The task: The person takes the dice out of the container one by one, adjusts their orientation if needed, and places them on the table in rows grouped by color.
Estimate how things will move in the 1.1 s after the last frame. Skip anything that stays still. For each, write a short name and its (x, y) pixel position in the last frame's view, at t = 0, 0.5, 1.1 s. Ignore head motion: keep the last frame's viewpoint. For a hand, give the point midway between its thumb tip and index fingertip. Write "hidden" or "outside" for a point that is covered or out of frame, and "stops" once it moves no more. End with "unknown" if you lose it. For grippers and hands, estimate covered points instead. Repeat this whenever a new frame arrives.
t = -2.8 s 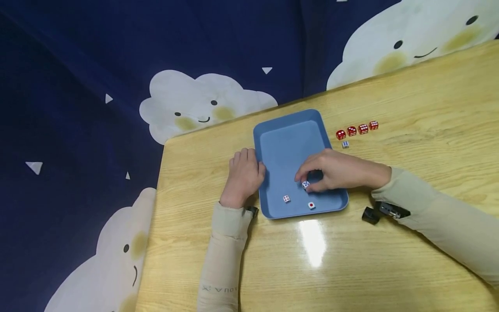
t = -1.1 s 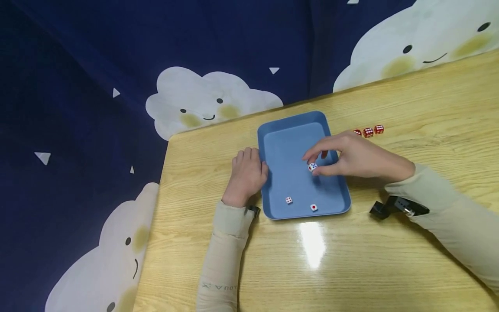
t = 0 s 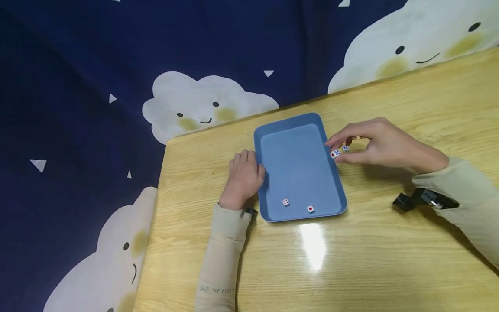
white die with five blue pips: (335, 153) (343, 150) (347, 147)
right hand: (336, 155) (344, 151) (347, 149)

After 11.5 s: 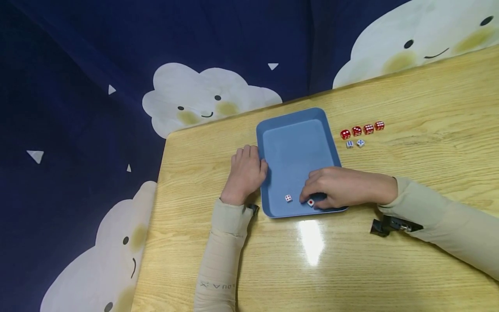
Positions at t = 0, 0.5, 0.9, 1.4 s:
white die with one red pip: (310, 202) (311, 200) (315, 192) (321, 177)
right hand: (309, 205) (310, 203) (313, 195) (320, 180)

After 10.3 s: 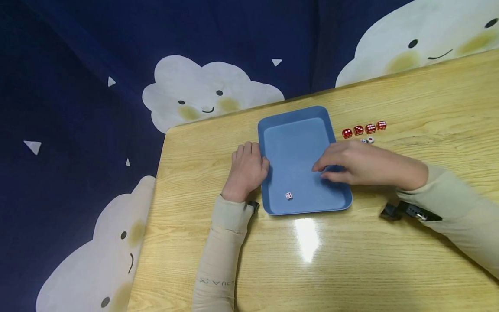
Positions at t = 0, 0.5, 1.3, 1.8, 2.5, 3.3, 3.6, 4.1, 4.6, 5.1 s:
right hand: (321, 175) (314, 183) (297, 191) (294, 193) (292, 195) (293, 199) (293, 200) (289, 201) stops

